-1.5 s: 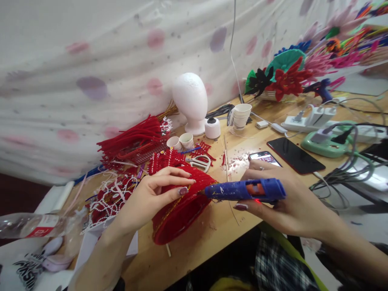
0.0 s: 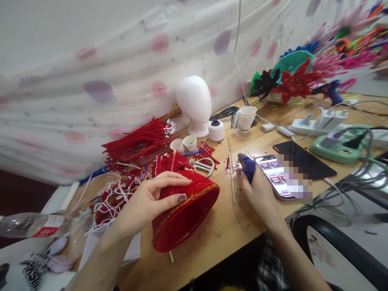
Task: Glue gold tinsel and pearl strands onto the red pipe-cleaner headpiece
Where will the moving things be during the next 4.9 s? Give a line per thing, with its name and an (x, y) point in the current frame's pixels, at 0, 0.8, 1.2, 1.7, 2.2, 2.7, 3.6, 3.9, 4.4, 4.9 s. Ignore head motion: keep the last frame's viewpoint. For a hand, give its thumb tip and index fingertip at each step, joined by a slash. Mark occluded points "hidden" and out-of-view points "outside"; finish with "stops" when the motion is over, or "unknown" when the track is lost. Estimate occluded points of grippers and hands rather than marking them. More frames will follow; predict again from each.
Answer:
red pipe-cleaner headpiece with gold trim: (184, 214) (179, 216) (179, 213) (178, 212) (180, 211) (176, 211) (178, 201) stops
blue hot glue gun: (247, 166) (257, 170) stops
left hand: (186, 195)/(191, 183) (186, 197)/(186, 180) (184, 197)/(184, 180) (185, 196)/(184, 179) (175, 201)/(181, 179) (172, 207)/(176, 177) (162, 213)/(161, 209) (160, 213)/(165, 206) (169, 206)/(172, 199) (172, 202)/(175, 195)
right hand: (238, 167)/(239, 158) (197, 197)/(188, 198) (196, 195)/(191, 197) (203, 190)/(190, 196) (205, 189)/(192, 193) (206, 186)/(193, 191) (211, 182)/(196, 189) (211, 183)/(196, 189) (206, 187)/(193, 191) (206, 188)/(192, 191)

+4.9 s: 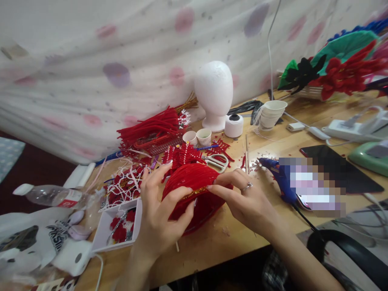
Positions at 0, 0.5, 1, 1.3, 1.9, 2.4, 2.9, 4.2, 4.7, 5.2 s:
red pipe-cleaner headpiece with gold trim: (193, 196) (193, 196) (194, 196) (195, 196) (193, 197) (195, 197) (199, 194) (202, 195) stops
left hand: (184, 196)/(190, 190) (183, 199)/(188, 195) (189, 198)/(186, 187) (193, 196)/(196, 186) (194, 202)/(197, 189) (191, 200)/(190, 183) (147, 196)/(148, 191) unknown
right hand: (223, 187)/(207, 188) (221, 188)/(205, 190) (223, 186)/(207, 187) (223, 186)/(211, 188) (221, 187)/(206, 188) (223, 186)/(206, 189) (228, 179)/(216, 178) unknown

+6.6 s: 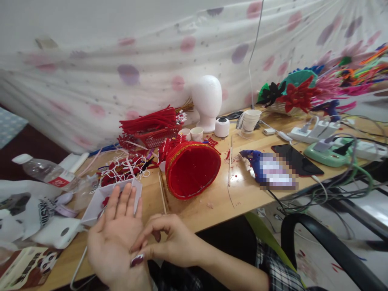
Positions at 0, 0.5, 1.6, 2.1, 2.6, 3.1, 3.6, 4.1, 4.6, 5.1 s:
red pipe-cleaner headpiece with gold trim: (192, 170) (192, 170) (191, 169) (190, 168) (185, 173) (185, 178) (190, 174) (186, 171) stops
long wooden stick: (162, 192) (162, 192) (162, 192) (162, 192) (162, 192) (162, 192) (162, 192) (158, 191) (144, 187) (270, 165)
left hand: (103, 208)/(117, 188) (119, 202)/(108, 209) (173, 169)/(177, 161) (167, 167)/(171, 162) (170, 156)/(165, 145) (160, 158)/(158, 153) (154, 191)/(153, 191) (159, 207)/(164, 212) (144, 204)/(146, 207) (173, 185)/(176, 177)
right hand: (129, 274)/(128, 256) (161, 249)/(163, 247) (199, 148)/(189, 152) (198, 144)/(196, 145) (194, 150)/(191, 141) (195, 163)/(194, 146) (209, 164)/(209, 146) (219, 168)/(220, 158) (161, 216)/(157, 211) (232, 157)/(231, 180)

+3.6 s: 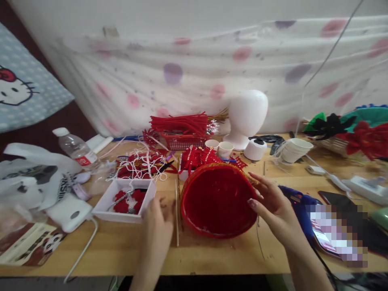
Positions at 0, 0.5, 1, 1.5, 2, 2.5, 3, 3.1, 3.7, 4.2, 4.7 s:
red pipe-cleaner headpiece with gold trim: (218, 200) (215, 195) (215, 195) (215, 195) (210, 194) (207, 196) (224, 209) (224, 210) (224, 209) (227, 208) (228, 208)
long wooden stick: (177, 212) (176, 205) (167, 197) outside (367, 170) (318, 182) (258, 189) (262, 193) (262, 195) (288, 206) (312, 208)
left hand: (169, 202)/(167, 200) (170, 221)/(173, 228) (157, 215)/(157, 218) (203, 213)/(203, 200) (245, 199)/(224, 181) (224, 225)/(211, 201) (226, 246)/(222, 220) (228, 247)/(225, 216) (220, 249)/(218, 216) (227, 251)/(231, 218) (234, 253)/(238, 218)
right hand: (246, 196)/(250, 174) (266, 211)/(273, 200) (178, 245)/(173, 233) (319, 220)/(299, 246) (316, 136)/(278, 169) (293, 155)/(273, 171) (249, 179)/(251, 185) (253, 186)/(256, 191) (251, 187)/(260, 199) (267, 204)/(279, 208) (287, 205)/(298, 211)

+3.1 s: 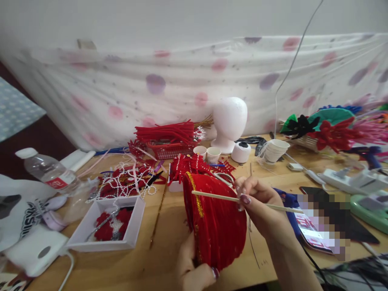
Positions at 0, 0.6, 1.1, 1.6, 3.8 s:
long wooden stick: (247, 201) (248, 202) (271, 212) (292, 213) (267, 222)
left hand: (221, 265)/(217, 228) (214, 267)/(210, 228) (221, 268)/(223, 229) (227, 269)/(230, 228) (175, 282)/outside
right hand: (239, 195)/(243, 199) (237, 196)/(247, 206) (253, 213)/(265, 215) (270, 213)/(282, 217) (256, 219)/(266, 225)

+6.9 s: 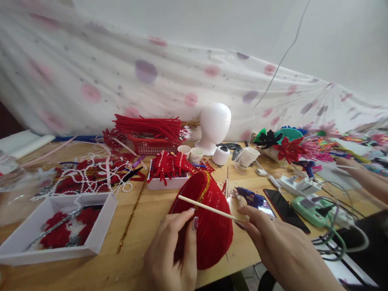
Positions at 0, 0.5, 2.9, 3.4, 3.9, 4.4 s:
long wooden stick: (221, 213) (217, 203) (207, 216) (263, 201) (260, 200) (256, 197)
left hand: (189, 222)/(194, 213) (187, 221)/(192, 211) (179, 239)/(179, 238) (202, 232)/(184, 238) (157, 221)/(142, 230) (98, 233)/(121, 271)
right hand: (247, 220)/(237, 216) (245, 211)/(234, 218) (232, 221)/(239, 244) (210, 223)/(230, 206) (208, 226)/(231, 213) (211, 224)/(228, 207)

